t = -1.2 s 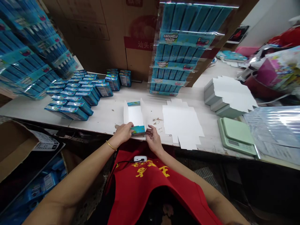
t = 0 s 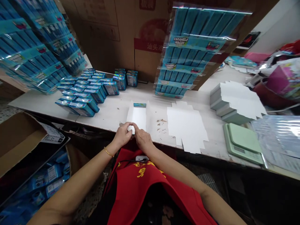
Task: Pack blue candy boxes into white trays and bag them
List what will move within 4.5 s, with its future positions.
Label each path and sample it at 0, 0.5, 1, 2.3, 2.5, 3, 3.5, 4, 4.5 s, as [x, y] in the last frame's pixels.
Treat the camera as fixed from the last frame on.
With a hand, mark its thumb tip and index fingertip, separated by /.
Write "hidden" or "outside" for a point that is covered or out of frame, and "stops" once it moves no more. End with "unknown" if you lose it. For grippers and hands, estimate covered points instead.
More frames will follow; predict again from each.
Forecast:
white and blue cardboard tray: [139, 117] [140, 118] [140, 119] [140, 120] [140, 121] [139, 125] [140, 129] stops
left hand: [132, 130]/[134, 125] [129, 128]/[128, 119] [125, 121]/[134, 118] [133, 128]/[131, 129] [134, 130]/[132, 131] [132, 109]/[130, 114] [133, 122]/[135, 120] [133, 123]/[134, 120] [131, 122]/[132, 124]
right hand: [137, 134]/[133, 127] [135, 135]/[135, 135] [148, 129]/[140, 120] [142, 130]/[145, 129] [142, 131]/[146, 130] [146, 114]/[146, 112] [148, 120]/[145, 117] [146, 121]/[144, 118] [145, 121]/[144, 122]

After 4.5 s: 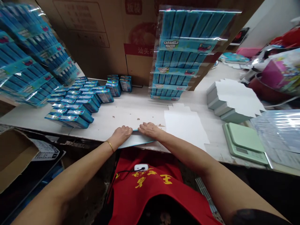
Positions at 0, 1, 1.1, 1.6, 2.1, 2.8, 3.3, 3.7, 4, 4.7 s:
white and blue cardboard tray: [136, 138] [141, 135] stops
pair of blue candy boxes: [126, 83] [126, 83] [126, 83] [123, 84] [131, 104] [133, 109] stops
row of four blue candy boxes: [113, 85] [113, 85] [113, 85] [113, 85] [113, 85] [113, 85] [113, 86] [113, 86] [115, 88] [111, 111]
left hand: [127, 132]/[129, 133] [112, 120]/[110, 116] [103, 122]/[102, 117] [101, 126]/[97, 120] [114, 127]/[109, 119] [106, 127]/[103, 121] [105, 129]/[100, 121] [110, 103]/[109, 98] [118, 95]/[113, 94] [107, 123]/[105, 121]
right hand: [142, 128]/[140, 130] [128, 113]/[131, 101] [119, 105]/[120, 93] [123, 88]/[121, 75] [133, 108]/[131, 92] [122, 98]/[121, 82] [112, 92]/[107, 78] [106, 77]/[107, 71] [109, 79]/[111, 80] [108, 102]/[112, 102]

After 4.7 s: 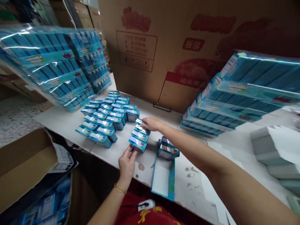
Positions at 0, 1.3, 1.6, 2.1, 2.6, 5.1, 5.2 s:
white and blue cardboard tray: [164, 172] hidden hidden [163, 165] [160, 163] [164, 170] [164, 170]
row of four blue candy boxes: [140, 135] [172, 181] [172, 173] [175, 177] [169, 174] [171, 177] [171, 177]
left hand: [135, 151]/[131, 146] [163, 214]/[161, 160] [165, 205]/[159, 156] [164, 195]/[160, 164] [158, 187]/[157, 168] unknown
right hand: [140, 126]/[143, 125] [192, 185]/[187, 165] [190, 177]/[184, 157] [188, 171]/[187, 153] [169, 182]/[168, 159] outside outside

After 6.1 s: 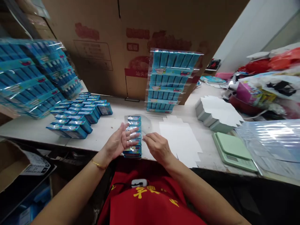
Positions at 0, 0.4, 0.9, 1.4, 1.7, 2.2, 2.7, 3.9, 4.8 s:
white and blue cardboard tray: [133, 144] [133, 144] [133, 144] [133, 144] [133, 144] [133, 144] [133, 144] [132, 154] [132, 152]
pair of blue candy boxes: [134, 121] [134, 121] [134, 121] [134, 121] [134, 121] [134, 121] [134, 121] [136, 132] [135, 131]
row of four blue candy boxes: [133, 140] [133, 140] [133, 140] [133, 140] [133, 140] [133, 140] [133, 140] [131, 155] [131, 154]
clear plastic bag: [142, 128] [131, 128] [128, 132] [130, 112] [117, 73] [134, 110] [130, 110] [138, 119] [137, 119]
left hand: [128, 127]/[131, 124] [128, 140]/[121, 127] [125, 139]/[127, 135] [117, 117]/[115, 113] [110, 104]/[108, 98] [124, 112]/[127, 115] [123, 118]/[126, 120] [128, 133]/[128, 127] [129, 123]/[129, 124]
right hand: [146, 140]/[142, 139] [129, 139]/[135, 144] [134, 142]/[135, 146] [151, 111]/[151, 102] [144, 94]/[151, 87] [141, 111]/[144, 112] [141, 120]/[141, 121] [150, 135]/[148, 128] [146, 124]/[145, 128]

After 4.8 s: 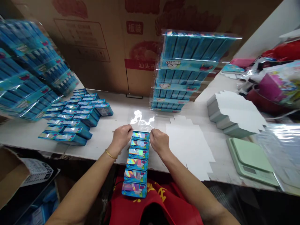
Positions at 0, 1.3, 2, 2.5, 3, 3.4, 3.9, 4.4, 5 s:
white and blue cardboard tray: [137, 164] [137, 164] [137, 163] [136, 163] [136, 163] [136, 163] [136, 168] [136, 171] [134, 156]
pair of blue candy boxes: [140, 139] [139, 139] [138, 138] [137, 141] [137, 141] [137, 141] [136, 144] [136, 146] [133, 136]
row of four blue candy boxes: [136, 170] [136, 169] [136, 169] [136, 168] [136, 168] [136, 168] [135, 173] [136, 178] [134, 160]
clear plastic bag: [142, 126] [140, 134] [138, 141] [138, 142] [137, 147] [137, 149] [137, 151] [136, 158] [134, 153]
left hand: [132, 130]/[133, 132] [128, 152]/[126, 156] [125, 159]/[124, 156] [125, 157]/[127, 156] [122, 170]/[123, 167] [123, 171]/[125, 167] [122, 174]/[124, 171] [122, 185]/[123, 184] [121, 178]/[123, 175]
right hand: [153, 132]/[151, 135] [153, 151]/[153, 155] [152, 160]/[152, 162] [152, 150]/[151, 152] [151, 171]/[150, 160] [151, 167]/[150, 169] [150, 171]/[152, 177] [151, 186]/[154, 189] [147, 180]/[151, 184]

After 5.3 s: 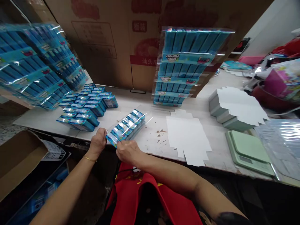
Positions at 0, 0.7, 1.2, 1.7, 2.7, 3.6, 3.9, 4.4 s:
white and blue cardboard tray: [127, 131] [128, 133] [134, 134] [132, 135] [136, 133] [129, 138] [128, 138] [133, 138]
pair of blue candy boxes: [136, 118] [136, 119] [145, 125] [144, 125] [147, 123] [142, 128] [141, 129] [145, 129]
row of four blue candy boxes: [121, 131] [120, 130] [126, 131] [124, 131] [128, 129] [121, 134] [120, 135] [125, 135]
clear plastic bag: [128, 126] [127, 127] [132, 130] [131, 130] [133, 130] [126, 134] [125, 134] [130, 134]
left hand: [106, 133]/[107, 133] [108, 145]/[109, 140] [110, 142]/[112, 141] [111, 140]/[113, 135] [110, 142]/[112, 144] [104, 132]/[104, 133] [97, 132]/[99, 134] [110, 148]/[114, 143]
right hand: [118, 148]/[119, 148] [150, 114]/[145, 119] [157, 121]/[152, 128] [151, 133]/[150, 130] [153, 129]/[151, 131] [151, 126]/[153, 129] [153, 123]/[152, 126] [152, 134]/[150, 131]

